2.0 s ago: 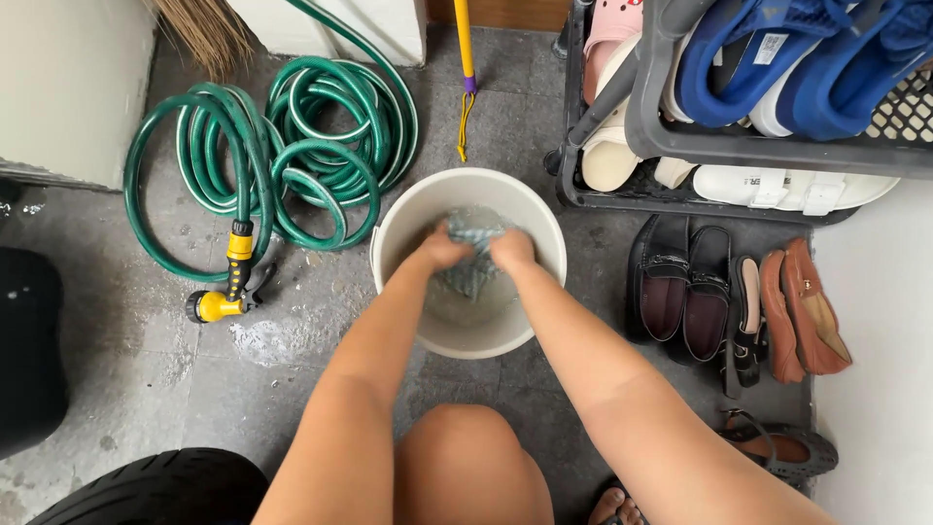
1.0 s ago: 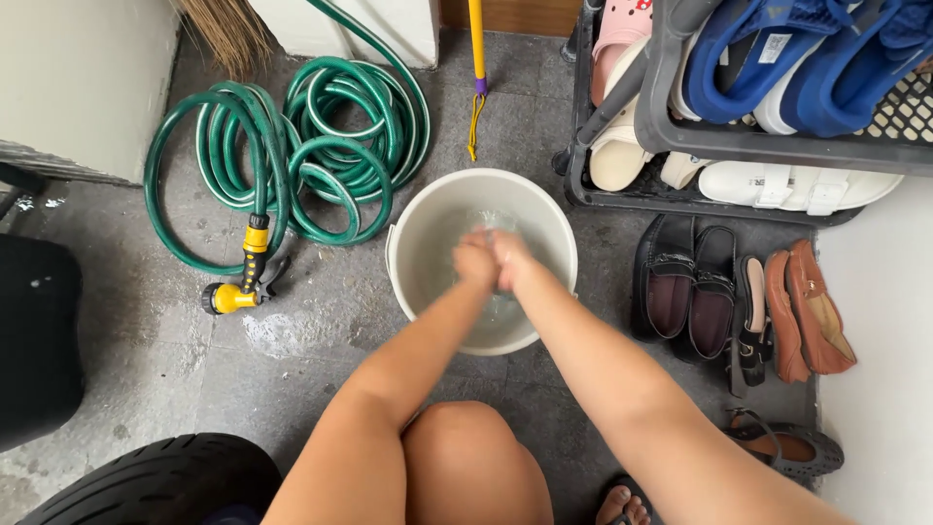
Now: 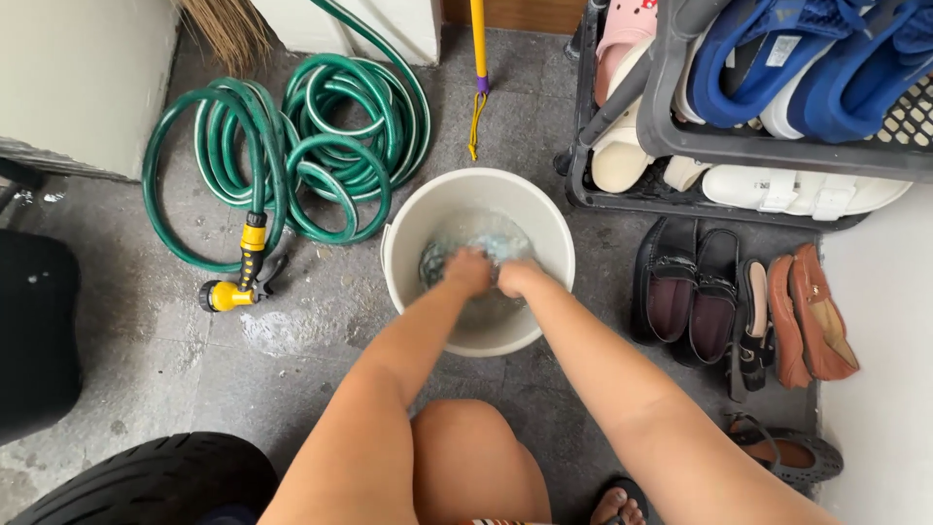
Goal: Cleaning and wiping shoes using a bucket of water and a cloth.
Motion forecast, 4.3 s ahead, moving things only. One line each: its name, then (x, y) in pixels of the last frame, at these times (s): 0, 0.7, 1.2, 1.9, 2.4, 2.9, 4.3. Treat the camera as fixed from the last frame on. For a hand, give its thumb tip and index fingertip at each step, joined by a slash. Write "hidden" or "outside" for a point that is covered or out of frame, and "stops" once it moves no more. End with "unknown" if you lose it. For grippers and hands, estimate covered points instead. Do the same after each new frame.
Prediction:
blue and white striped cloth: (474, 257) (479, 265) (492, 270) (492, 256) (485, 276) (477, 258) (485, 265)
left hand: (484, 278)/(481, 268) (462, 260)/(478, 233) (472, 276)/(459, 263) (474, 267)/(475, 245) (484, 234)/(472, 245) (488, 289)/(485, 266) (506, 287)/(510, 278)
right hand: (511, 282)/(501, 274) (500, 240)/(493, 235) (496, 281)/(506, 256) (497, 264)/(510, 240) (482, 239)/(468, 251) (497, 270)/(493, 249) (470, 241)/(461, 230)

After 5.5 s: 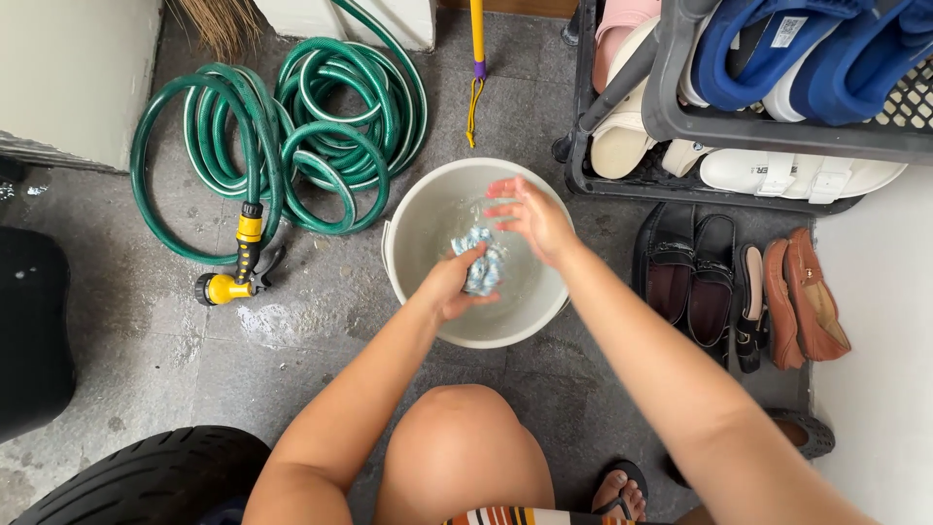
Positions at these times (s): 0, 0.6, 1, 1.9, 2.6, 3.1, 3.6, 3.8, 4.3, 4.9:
blue and white striped cloth: (480, 262) (485, 221) (532, 206) (556, 197) (546, 207) (615, 197) (599, 167) (635, 208) (540, 223) (673, 246)
black leather loafer: (666, 268) (666, 268) (666, 268) (613, 229) (639, 230) (616, 185) (666, 213) (643, 183) (671, 207) (681, 259)
left hand: (487, 246)/(477, 241) (482, 247)/(471, 221) (521, 208)/(511, 190) (553, 188)/(559, 192) (523, 207)/(531, 190) (645, 250)/(628, 223) (640, 211)/(641, 192) (648, 268)/(658, 244) (578, 214)/(571, 194) (661, 275)/(684, 245)
right hand: (523, 178)/(495, 188) (530, 209)/(469, 224) (567, 225)/(575, 211) (626, 230)/(613, 236) (676, 244)/(650, 229) (736, 212)/(624, 199) (765, 218)/(646, 178) (772, 221)/(656, 184) (803, 216)/(670, 170) (625, 289)/(592, 239)

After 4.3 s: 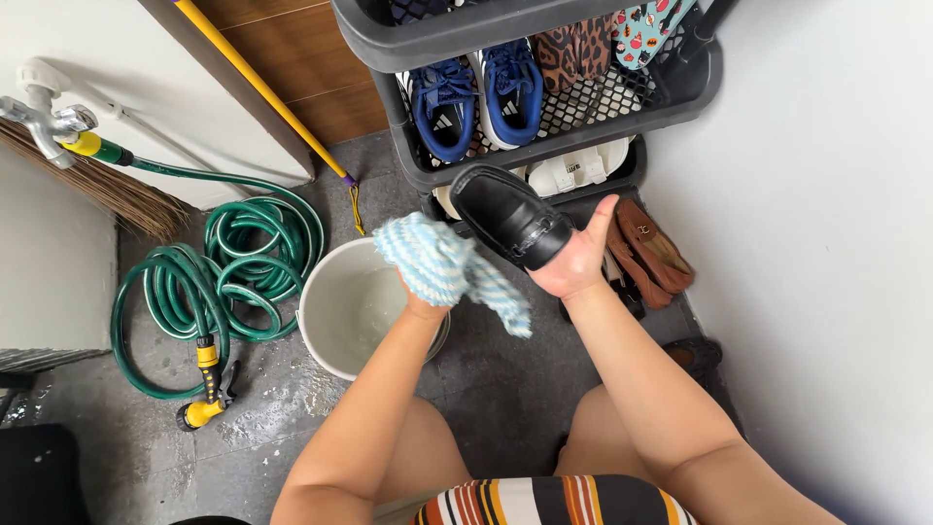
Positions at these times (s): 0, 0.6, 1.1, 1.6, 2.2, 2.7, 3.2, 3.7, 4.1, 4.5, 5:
blue and white striped cloth: (439, 264) (527, 250) (498, 216) (471, 206) (429, 186) (466, 224) (417, 233) (473, 204) (508, 191) (523, 209) (525, 268)
black leather loafer: (513, 222) (564, 255) (560, 243) (553, 241) (519, 236) (517, 262) (521, 248) (533, 261) (546, 270) (550, 271) (566, 181)
left hand: (466, 247)/(456, 233) (527, 276)/(535, 247) (493, 248)/(492, 228) (481, 228)/(453, 203) (446, 188)/(444, 193) (450, 213)/(454, 210) (383, 214)/(402, 202) (501, 208)/(493, 183) (538, 219)/(528, 214) (548, 227)/(544, 209) (552, 294)/(550, 255)
right hand: (617, 195)/(509, 193) (531, 295)/(501, 261) (542, 296)/(498, 245) (554, 269)/(513, 228) (622, 207)/(510, 208) (602, 223)/(497, 234) (610, 212)/(511, 211) (601, 221)/(517, 217) (604, 217)/(545, 202) (612, 212)/(543, 210) (637, 193)/(570, 167)

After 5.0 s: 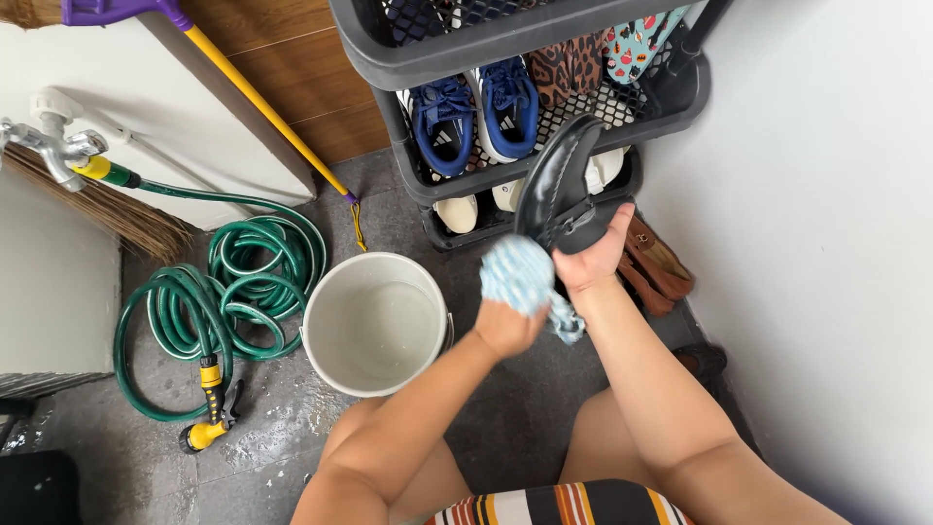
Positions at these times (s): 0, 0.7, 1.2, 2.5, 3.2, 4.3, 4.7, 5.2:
blue and white striped cloth: (520, 277) (515, 265) (514, 242) (478, 278) (516, 244) (481, 281) (450, 292) (496, 256)
black leather loafer: (558, 190) (569, 189) (550, 200) (551, 217) (567, 218) (553, 228) (569, 216) (565, 216)
left hand: (548, 302)/(545, 263) (530, 290)/(541, 268) (516, 296)/(506, 264) (509, 283)/(498, 236) (559, 277)/(553, 211) (512, 295)/(501, 243) (487, 314)/(480, 280) (535, 285)/(532, 231)
right hand: (629, 199)/(562, 176) (620, 199)/(574, 170) (574, 212)/(498, 217) (639, 186)/(546, 173) (619, 201)/(552, 183) (628, 199)/(561, 181) (663, 197)/(614, 162) (639, 193)/(581, 175)

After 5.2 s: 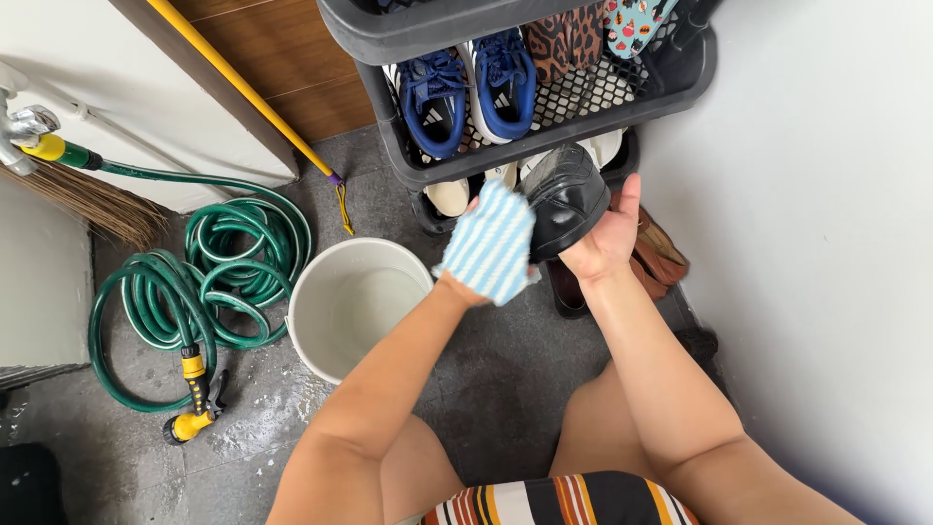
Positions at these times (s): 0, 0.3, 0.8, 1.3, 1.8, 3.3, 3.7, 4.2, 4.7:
blue and white striped cloth: (490, 244) (507, 241) (457, 281) (498, 253) (460, 269) (433, 253) (428, 193) (441, 208) (532, 252)
black leather loafer: (561, 201) (561, 205) (570, 197) (567, 192) (550, 195) (522, 194) (514, 236) hidden (464, 260)
left hand: (531, 273)/(527, 217) (555, 264)/(532, 197) (483, 302)/(476, 268) (533, 270)/(519, 220) (500, 270)/(477, 246) (467, 265)/(467, 233) (480, 212)/(472, 176) (480, 244)/(485, 222) (524, 298)/(566, 262)
right hand: (638, 177)/(578, 158) (626, 182)/(550, 169) (656, 166)/(608, 143) (633, 174)/(585, 151) (634, 163)/(556, 159) (613, 217)/(534, 185) (583, 255)/(508, 219) (504, 306)/(487, 228) (468, 347)/(460, 299)

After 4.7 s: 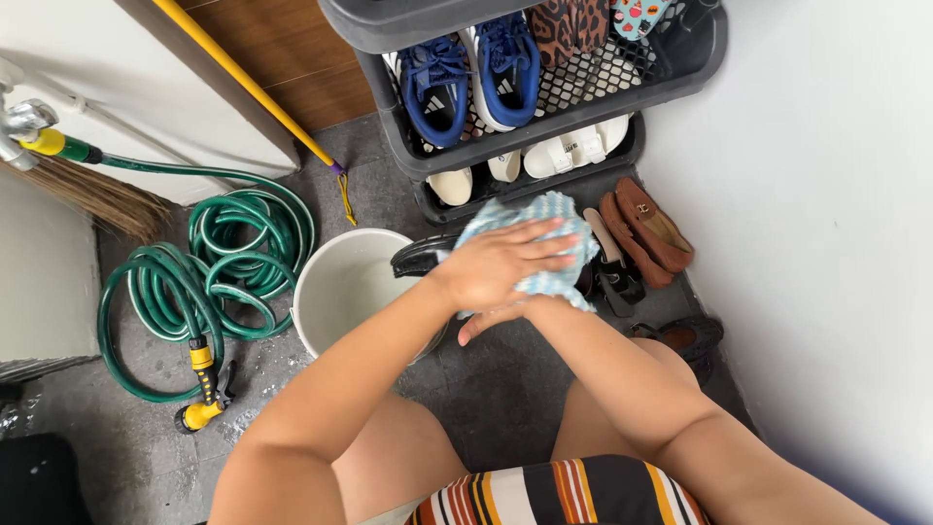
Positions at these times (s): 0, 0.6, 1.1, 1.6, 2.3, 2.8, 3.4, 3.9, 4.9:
blue and white striped cloth: (536, 248) (388, 239) (415, 232) (442, 272) (443, 241) (521, 203) (499, 254) (549, 194) (455, 190)
black leather loafer: (474, 255) (495, 192) (480, 236) (493, 265) stops
black leather loafer: hidden (578, 240) (578, 240) (558, 235) (523, 203) (458, 214) (524, 191) (510, 165) (558, 209)
left hand: (528, 295)/(571, 258) (338, 223)/(357, 210) (420, 240)/(419, 227) (444, 254)/(437, 259) (436, 224)/(439, 206) (532, 234)/(529, 213) (500, 259)/(497, 254) (561, 231)/(557, 207) (456, 195)/(449, 181)
right hand: (472, 344)/(463, 296) (562, 189)/(516, 191) (509, 251)/(508, 271) (570, 230)/(566, 237) (584, 199)/(543, 195) (576, 202)/(501, 193) (629, 180)/(534, 162) (630, 184)/(544, 170) (606, 231)/(538, 191)

